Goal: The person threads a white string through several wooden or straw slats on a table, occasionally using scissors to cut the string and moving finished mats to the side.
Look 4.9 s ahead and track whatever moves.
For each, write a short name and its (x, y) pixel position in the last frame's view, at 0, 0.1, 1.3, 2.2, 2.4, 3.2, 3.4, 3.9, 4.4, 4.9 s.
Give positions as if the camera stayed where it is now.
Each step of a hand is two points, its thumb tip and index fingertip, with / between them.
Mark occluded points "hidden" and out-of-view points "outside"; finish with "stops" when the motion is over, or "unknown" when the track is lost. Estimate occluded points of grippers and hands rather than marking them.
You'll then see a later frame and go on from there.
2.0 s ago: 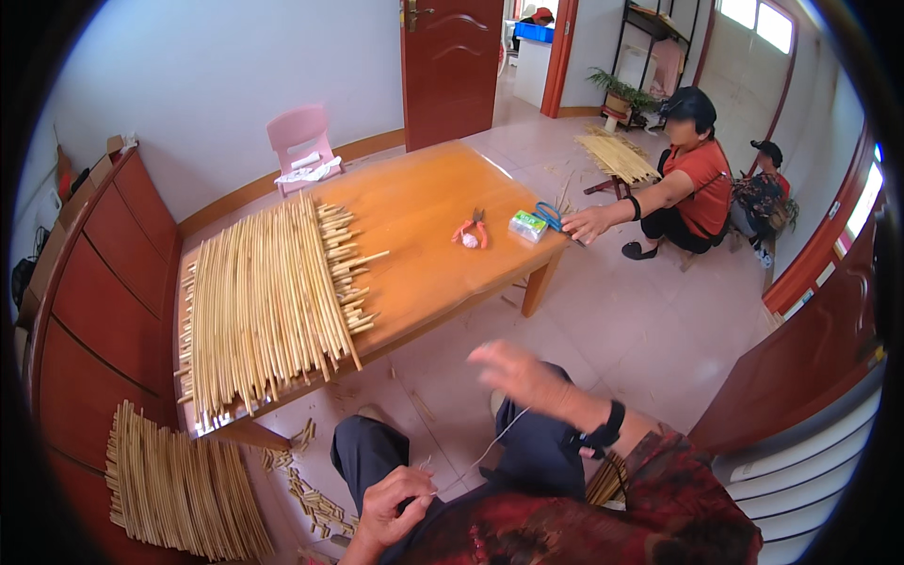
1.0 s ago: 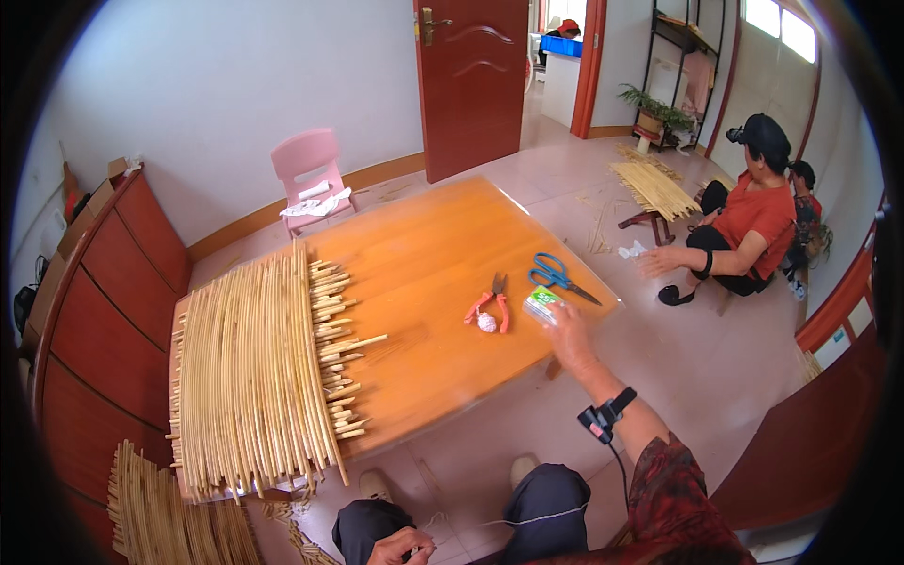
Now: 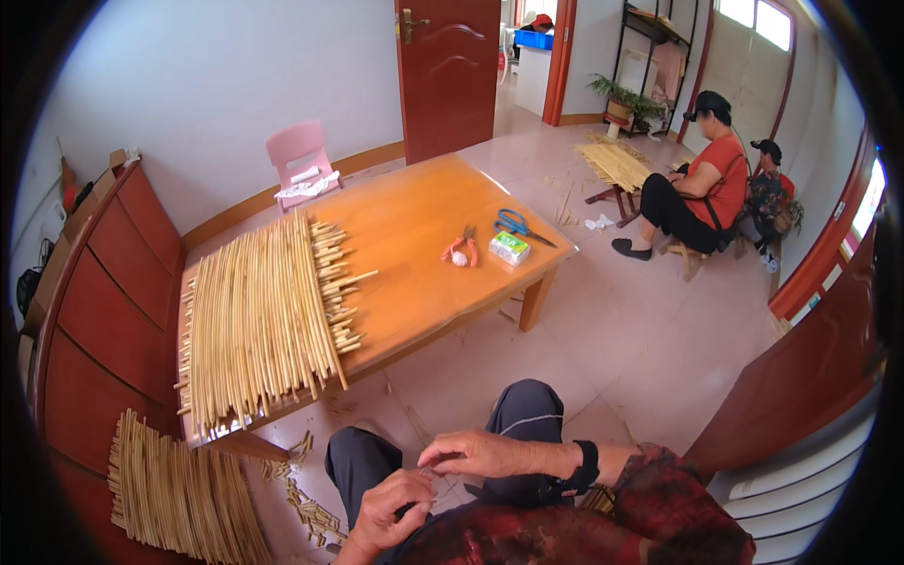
white string with needle: (508, 428) (502, 433) (421, 485) (425, 485) (424, 479) (426, 479) (416, 445) (420, 483) (495, 435) (403, 469)
left hand: (426, 504)/(429, 500) (419, 513)/(420, 510) (378, 496)/(391, 500) (403, 480)/(405, 479) (402, 480)/(404, 480) (384, 492)/(379, 480) (377, 494)/(374, 488) (372, 497)/(368, 488) (367, 490)/(360, 474) (368, 491)/(364, 489)
right hand: (439, 473)/(422, 465) (431, 477)/(417, 471) (432, 465)/(418, 457) (425, 462)/(417, 456) (415, 452)/(410, 446) (434, 403)/(435, 413) (438, 396)/(439, 406) (433, 403)/(432, 405) (407, 490)/(397, 481) (440, 453)/(439, 448)

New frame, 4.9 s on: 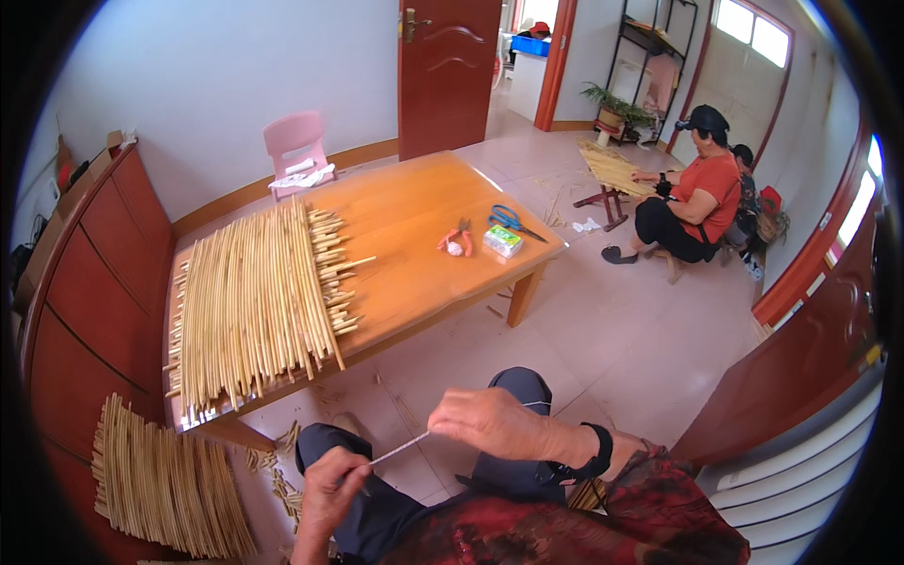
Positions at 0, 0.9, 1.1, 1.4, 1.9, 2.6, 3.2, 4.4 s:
white string with needle: (401, 448) (372, 467) (375, 459) (435, 455) (378, 481) (487, 429) (329, 449) (388, 465)
left hand: (363, 474)/(360, 472) (317, 505)/(315, 502) (318, 500)/(315, 496) (344, 485)/(340, 486) (367, 490)/(360, 489) (366, 467)/(365, 457) (195, 475)/(198, 469) (147, 512)/(150, 510)
right hand: (441, 428)/(438, 424) (447, 414)/(449, 413) (455, 406)/(455, 405) (441, 390)/(423, 376) (397, 477)/(391, 471) (378, 461)/(372, 462) (446, 406)/(445, 407) (581, 352)/(581, 355)

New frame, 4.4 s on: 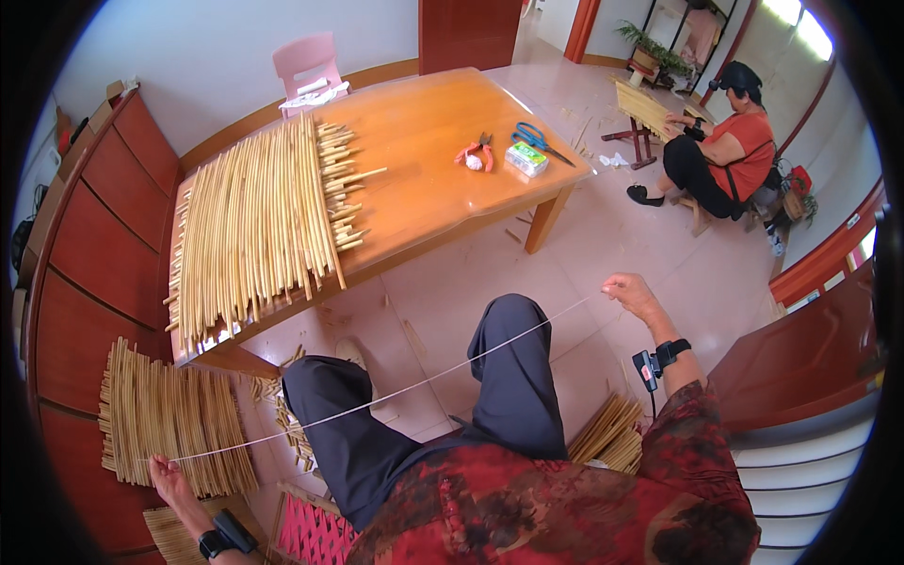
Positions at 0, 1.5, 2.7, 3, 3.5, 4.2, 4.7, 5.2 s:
white string with needle: (388, 395) (492, 351) (379, 350) (379, 360) (399, 371) (404, 387) (385, 402) (294, 447)
left hand: (148, 455)/(151, 452) (346, 392)/(339, 387) (203, 389)/(210, 382) (186, 421)/(190, 415) (188, 452)/(192, 451) (221, 447)/(224, 447) (269, 418)/(270, 415) (377, 384)/(372, 344)
right hand: (606, 288)/(606, 291) (359, 390)/(347, 380) (443, 339)/(440, 339) (537, 299)/(535, 298) (580, 271)/(581, 273) (608, 261)/(610, 266) (509, 305)/(510, 303) (384, 366)/(383, 365)

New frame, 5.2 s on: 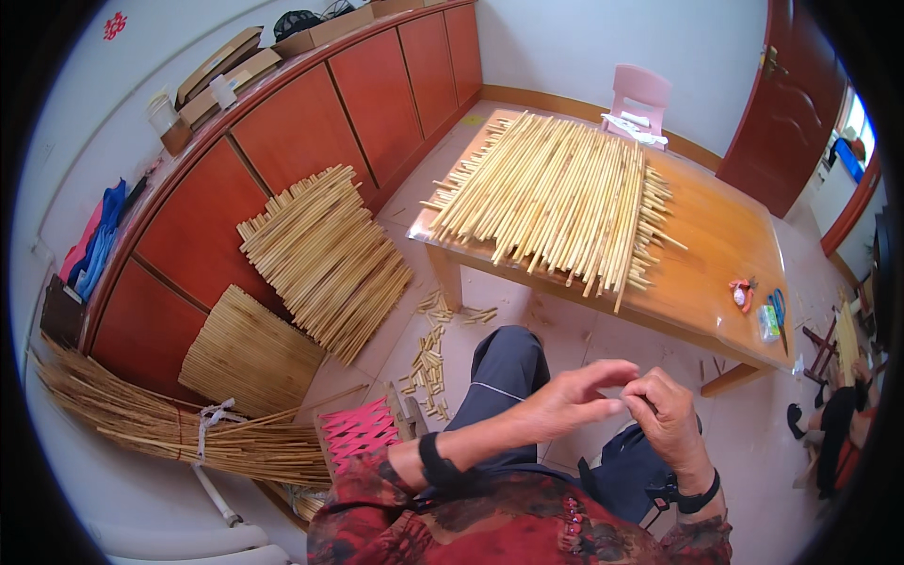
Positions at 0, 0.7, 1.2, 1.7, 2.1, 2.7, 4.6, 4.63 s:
white string with needle: (501, 391) (589, 369) (594, 383) (619, 342) (605, 363) (591, 378) (581, 438) (579, 439)
left hand: (624, 405)/(636, 376) (542, 357)/(546, 360) (587, 379)/(586, 378) (456, 331)/(458, 332) (421, 338)/(422, 341) (408, 328)/(410, 333) (575, 492)/(594, 491) (573, 492)/(593, 490)
right hand: (632, 397)/(633, 395) (690, 373)/(689, 376) (603, 395)/(601, 365) (794, 357)/(791, 350) (814, 383)/(812, 376) (808, 375)/(803, 373) (598, 430)/(582, 434) (597, 430)/(583, 434)

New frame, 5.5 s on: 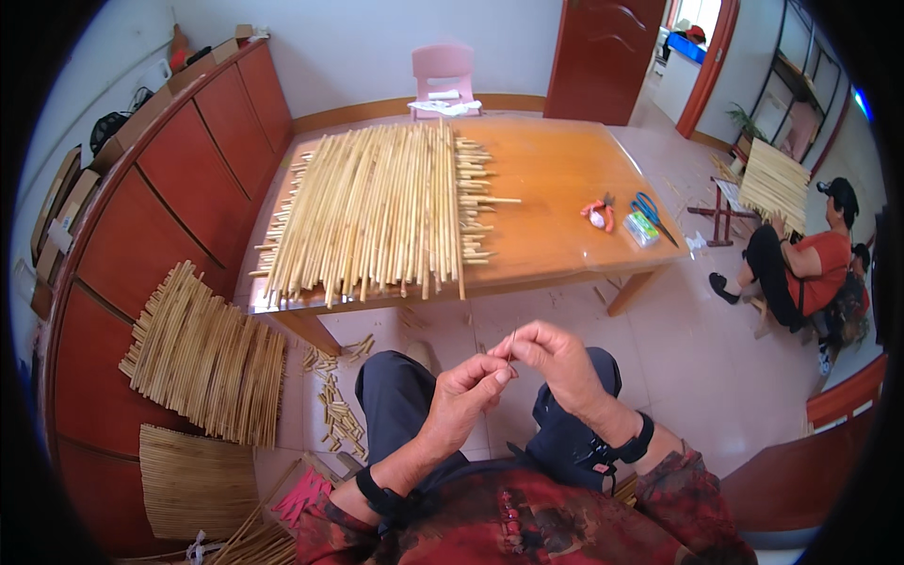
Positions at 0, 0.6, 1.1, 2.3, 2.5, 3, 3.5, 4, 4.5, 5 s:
white string with needle: (508, 359) (516, 365) (447, 383) (549, 403) (523, 417) (509, 423) (518, 420) (509, 421) (508, 423) (499, 418)
left hand: (503, 373)/(510, 375) (428, 415)/(434, 416) (284, 437)/(284, 437) (297, 464)/(297, 464) (311, 425)/(311, 424) (350, 356)/(361, 355) (373, 297)/(380, 297) (389, 294)/(397, 297) (422, 392)/(420, 377) (415, 395)/(411, 380)
right hand: (515, 347)/(507, 347) (652, 264)/(640, 258) (696, 238)/(688, 228) (762, 256)/(761, 247) (686, 268)/(679, 263) (599, 344)/(598, 346) (581, 347)/(580, 347) (573, 346)/(572, 347) (566, 347)/(566, 346) (545, 344)/(544, 341)

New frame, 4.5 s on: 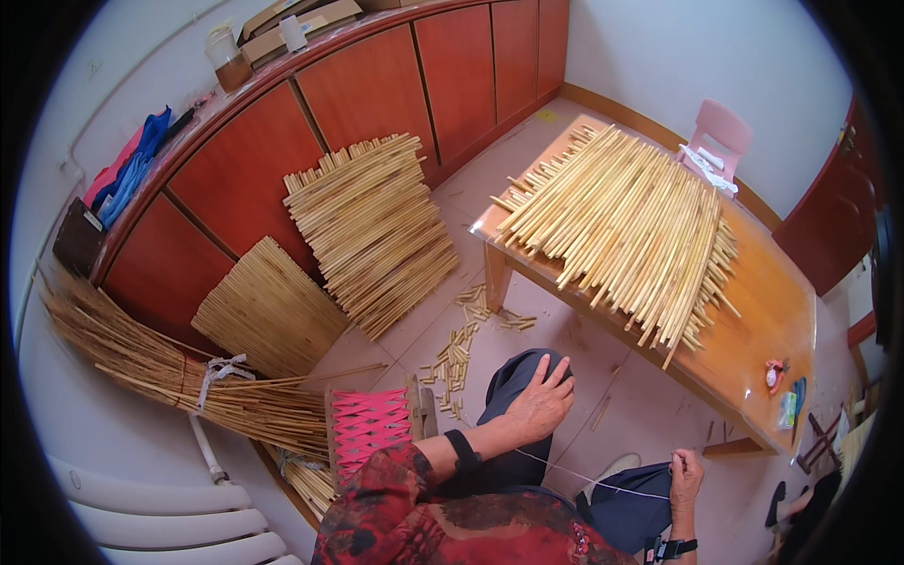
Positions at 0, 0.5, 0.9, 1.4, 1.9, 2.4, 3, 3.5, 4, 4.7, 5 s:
white string with needle: (586, 479) (585, 471) (588, 469) (597, 473) (587, 478) (581, 404) (589, 420) (578, 437) (612, 476) (621, 482) (637, 420)
left hand: (562, 410)/(569, 396) (555, 408)/(562, 393) (560, 394)/(563, 380) (633, 431)/(644, 416) (633, 430)/(637, 436) (534, 394)/(535, 401) (409, 341)/(408, 340) (407, 333)/(404, 332) (416, 333)/(418, 332) (664, 452)/(669, 456) (614, 423)/(617, 436)
right hand: (676, 457)/(675, 456) (666, 443)/(667, 440) (668, 446)/(668, 444) (668, 438)/(669, 436) (658, 420)/(654, 420) (777, 402)/(774, 388) (798, 478)/(798, 473) (796, 510)/(797, 506) (801, 515)/(803, 508) (697, 423)/(690, 421) (725, 407)/(716, 400)

